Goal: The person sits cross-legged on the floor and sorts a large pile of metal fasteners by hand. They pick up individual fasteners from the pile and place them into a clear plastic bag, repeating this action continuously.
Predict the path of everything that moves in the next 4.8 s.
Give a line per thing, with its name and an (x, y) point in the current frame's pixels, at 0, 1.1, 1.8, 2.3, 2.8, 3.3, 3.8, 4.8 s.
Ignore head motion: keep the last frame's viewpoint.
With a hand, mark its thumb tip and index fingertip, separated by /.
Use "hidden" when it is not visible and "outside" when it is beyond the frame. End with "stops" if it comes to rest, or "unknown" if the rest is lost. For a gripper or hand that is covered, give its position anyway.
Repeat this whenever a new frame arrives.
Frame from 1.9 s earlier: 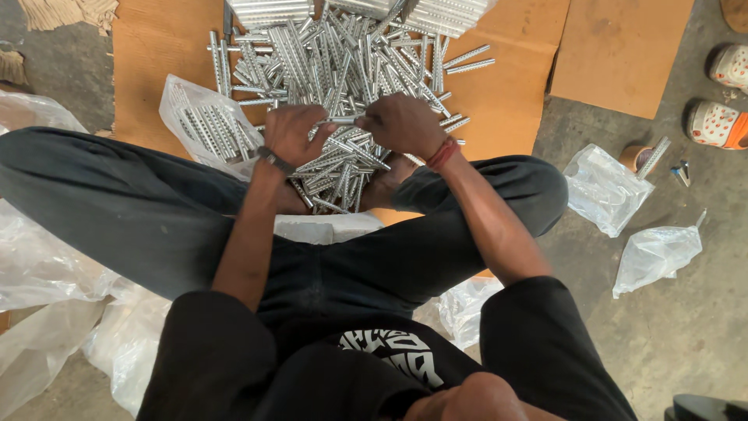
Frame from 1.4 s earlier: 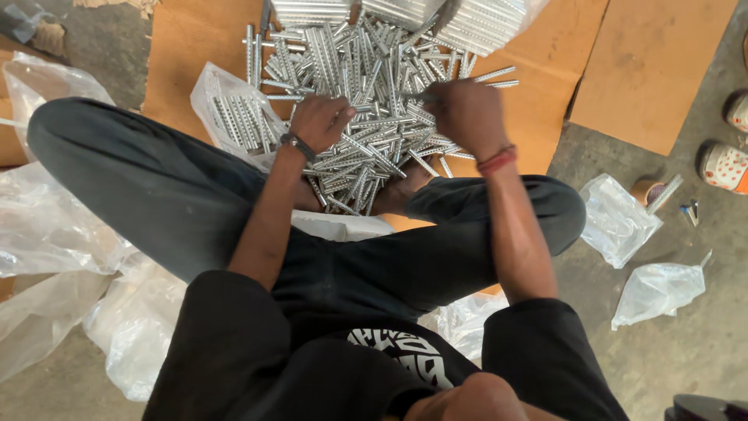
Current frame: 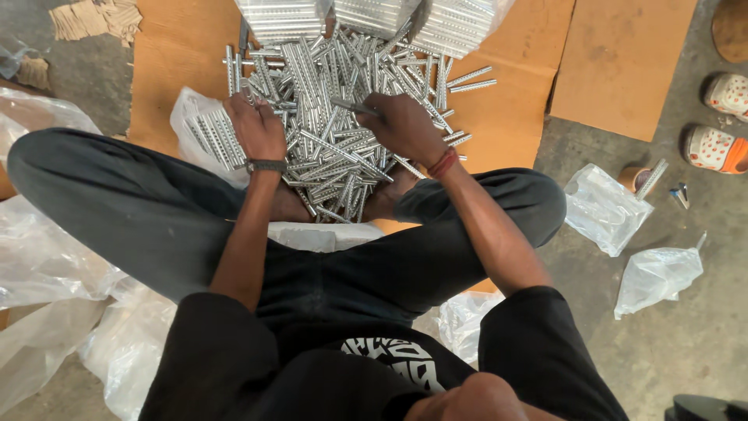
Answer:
dark metal pin tool: (354, 108) (363, 87) (360, 95) (359, 116) (354, 109) (364, 150) (399, 93) (374, 106)
silver ribbed metal fastener: (257, 103) (299, 81) hidden hidden hidden hidden hidden hidden
silver ribbed metal fastener: hidden hidden hidden (234, 122) (309, 120) (322, 148) (336, 117) hidden
left hand: (262, 100)/(256, 96) (308, 87)/(298, 78) (235, 139)/(228, 141) (255, 125)/(255, 127) (319, 113)/(311, 121) (317, 144)/(320, 134) (253, 121)/(244, 109) (213, 118)/(211, 113)
right hand: (360, 118)/(367, 115) (372, 101)/(377, 123) (367, 105)/(371, 128) (366, 126)/(372, 143) (357, 120)/(369, 119) (372, 154)/(374, 149) (406, 101)/(420, 117) (378, 114)/(393, 121)

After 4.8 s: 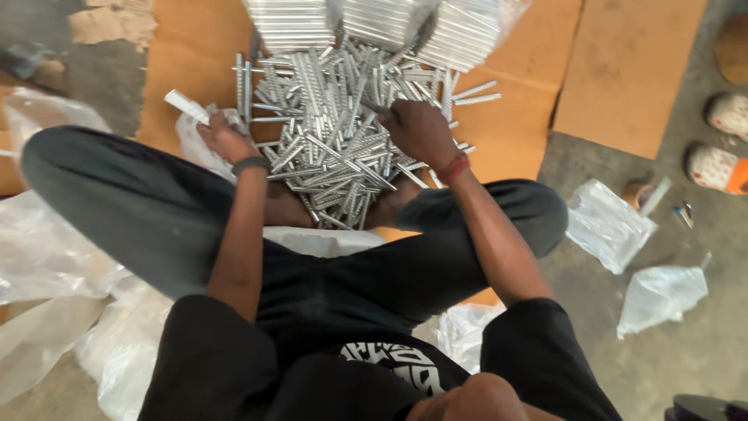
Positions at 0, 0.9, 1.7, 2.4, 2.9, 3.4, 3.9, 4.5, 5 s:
dark metal pin tool: (376, 109) (353, 119) (369, 111) (399, 102) (375, 108) (391, 132) (347, 151) (337, 133) (349, 143)
silver ribbed metal fastener: (199, 113) (303, 112) (326, 126) (330, 132) hidden hidden hidden hidden hidden
silver ribbed metal fastener: hidden hidden hidden hidden hidden hidden (187, 128) (266, 90) (294, 96)
left hand: (215, 118)/(214, 113) (292, 99)/(304, 98) (338, 120)/(343, 125) (331, 131)/(329, 120) (218, 139)/(212, 140) (243, 147)/(228, 148) (193, 119)/(193, 115) (258, 79)/(269, 84) (283, 84)/(295, 91)
right hand: (380, 117)/(395, 124) (361, 129)/(373, 132) (380, 117)/(380, 103) (407, 108)/(422, 116) (386, 112)/(402, 117) (400, 135)/(413, 138) (353, 154)/(365, 156) (338, 141)/(351, 144) (363, 145)/(369, 165)

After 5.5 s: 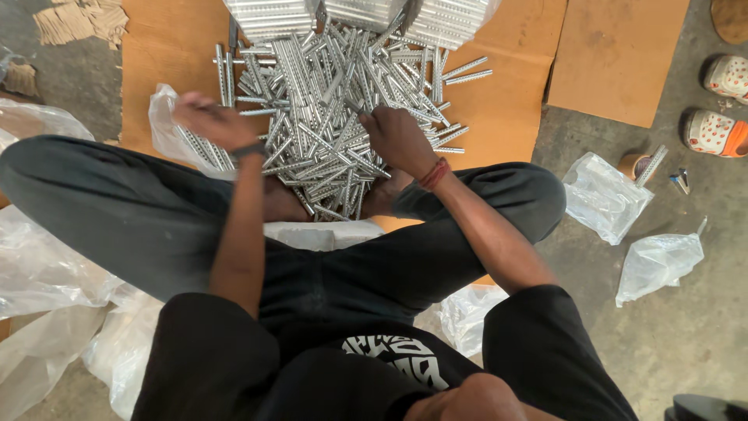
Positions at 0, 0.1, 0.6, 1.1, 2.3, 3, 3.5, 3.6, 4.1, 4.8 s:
dark metal pin tool: (355, 109) (349, 104) (343, 111) (327, 124) (352, 118) (371, 83) (366, 104) (372, 110) (338, 133) (339, 99)
silver ribbed metal fastener: hidden hidden hidden (204, 73) (325, 112) (323, 32) stops
silver ribbed metal fastener: hidden hidden hidden hidden hidden hidden hidden hidden (172, 106) (295, 109)
left hand: (205, 102)/(205, 98) (184, 107)/(190, 113) (207, 131)/(195, 138) (191, 79)/(202, 71) (338, 123)/(332, 111) (177, 105)/(179, 105) (215, 139)/(214, 142) (218, 142)/(219, 145) (166, 105)/(180, 90) (304, 111)/(304, 101)
right hand: (361, 116)/(377, 131) (358, 115)/(373, 129) (348, 121)/(365, 131) (334, 133)/(349, 140) (363, 119)/(370, 125) (378, 85)/(398, 100) (372, 108)/(391, 116) (379, 114)/(397, 119) (351, 141)/(361, 145) (348, 110)/(350, 96)

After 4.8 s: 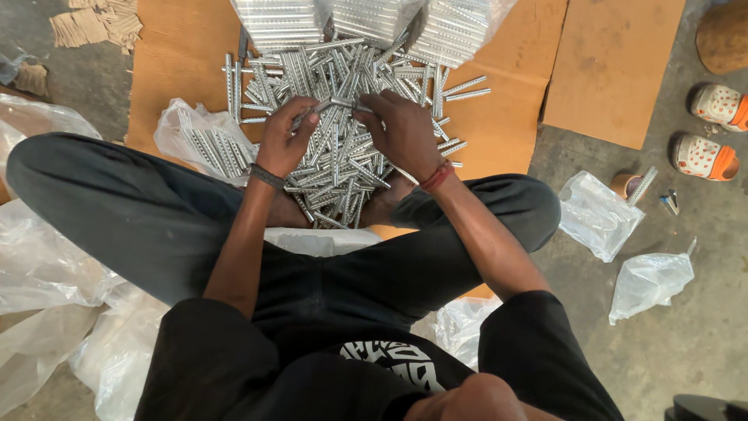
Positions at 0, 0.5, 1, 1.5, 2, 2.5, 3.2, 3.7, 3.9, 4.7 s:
dark metal pin tool: (352, 105) (362, 137) (366, 83) (344, 88) (369, 115) (364, 129) (341, 123) (359, 156) (359, 152) (357, 105)
silver ribbed metal fastener: (309, 113) (334, 138) (319, 116) hidden hidden hidden hidden hidden hidden hidden
silver ribbed metal fastener: hidden hidden hidden hidden hidden hidden (308, 137) (336, 158) (338, 156) hidden
left hand: (317, 116)/(317, 107) (340, 135)/(335, 136) (304, 115)/(308, 98) (208, 140)/(195, 141) (228, 147)/(217, 144) (200, 139)/(208, 136) (308, 142)/(313, 130) (335, 161)/(336, 154) (338, 157)/(334, 160) (205, 141)/(203, 144)
right hand: (360, 115)/(363, 102) (365, 137)/(382, 150) (374, 91)/(389, 96) (352, 97)/(367, 97) (374, 124)/(388, 122) (372, 136)/(384, 134) (347, 130)/(350, 122) (364, 154)/(381, 160) (364, 155)/(379, 155) (363, 114)/(370, 110)

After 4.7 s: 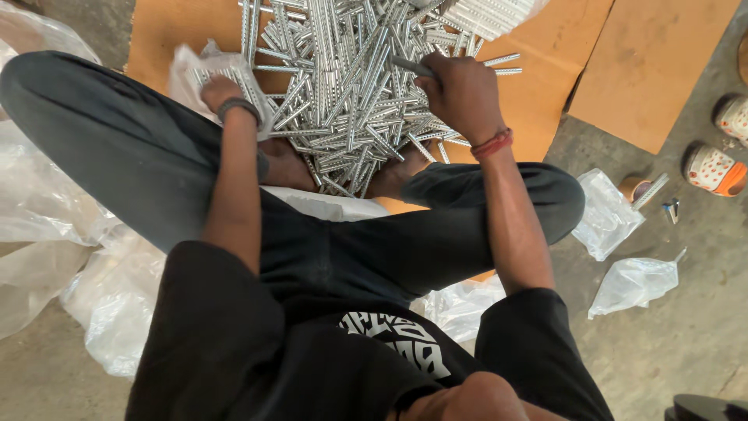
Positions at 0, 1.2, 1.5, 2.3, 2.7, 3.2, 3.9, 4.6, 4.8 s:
dark metal pin tool: (411, 67) (393, 78) (390, 70) (439, 65) (419, 83) (410, 93) (380, 107) (408, 104) (417, 79)
silver ribbed metal fastener: hidden (336, 90) (339, 87) (358, 97) (352, 77) (352, 77) hidden hidden hidden
silver ribbed metal fastener: hidden hidden hidden hidden hidden hidden (308, 73) (336, 73) (353, 47)
left hand: (221, 82)/(218, 86) (348, 92)/(345, 78) (349, 90)/(345, 76) (352, 101)/(345, 99) (220, 91)/(213, 91) (240, 96)/(231, 87) (291, 53)/(305, 65) (317, 41)/(334, 62) (348, 62)/(324, 42)
right hand: (417, 77)/(425, 74) (402, 89)/(406, 78) (402, 82)/(403, 74) (450, 73)/(463, 83) (427, 89)/(441, 94) (422, 98)/(435, 103) (385, 114)/(390, 115) (409, 106)/(414, 112) (426, 85)/(438, 104)

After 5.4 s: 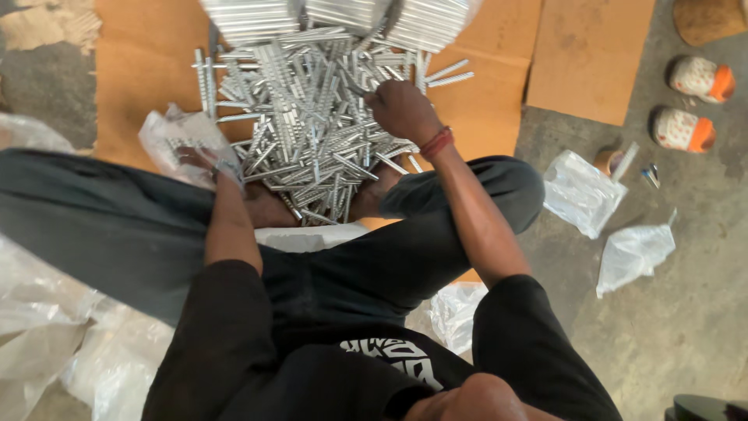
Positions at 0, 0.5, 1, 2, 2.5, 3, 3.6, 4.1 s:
dark metal pin tool: (360, 92) (375, 120) (363, 121) (314, 166) hidden hidden hidden (315, 142)
silver ribbed metal fastener: hidden hidden (213, 128) (250, 129) hidden hidden hidden hidden
silver ribbed metal fastener: hidden hidden hidden hidden hidden hidden (149, 147) (273, 126)
left hand: (199, 150)/(197, 158) (231, 160)/(225, 167) (221, 126)/(205, 121) (218, 117)/(250, 137) (274, 159)/(267, 161) (291, 134)/(282, 132) (181, 147)/(163, 144) (272, 138)/(266, 117)
right hand: (367, 95)/(385, 109) (382, 125)/(398, 134) (372, 130)/(383, 133) (315, 167)/(319, 183) (357, 155)/(352, 147) (340, 154)/(343, 151) (338, 152)/(351, 155) (323, 151)/(335, 153)

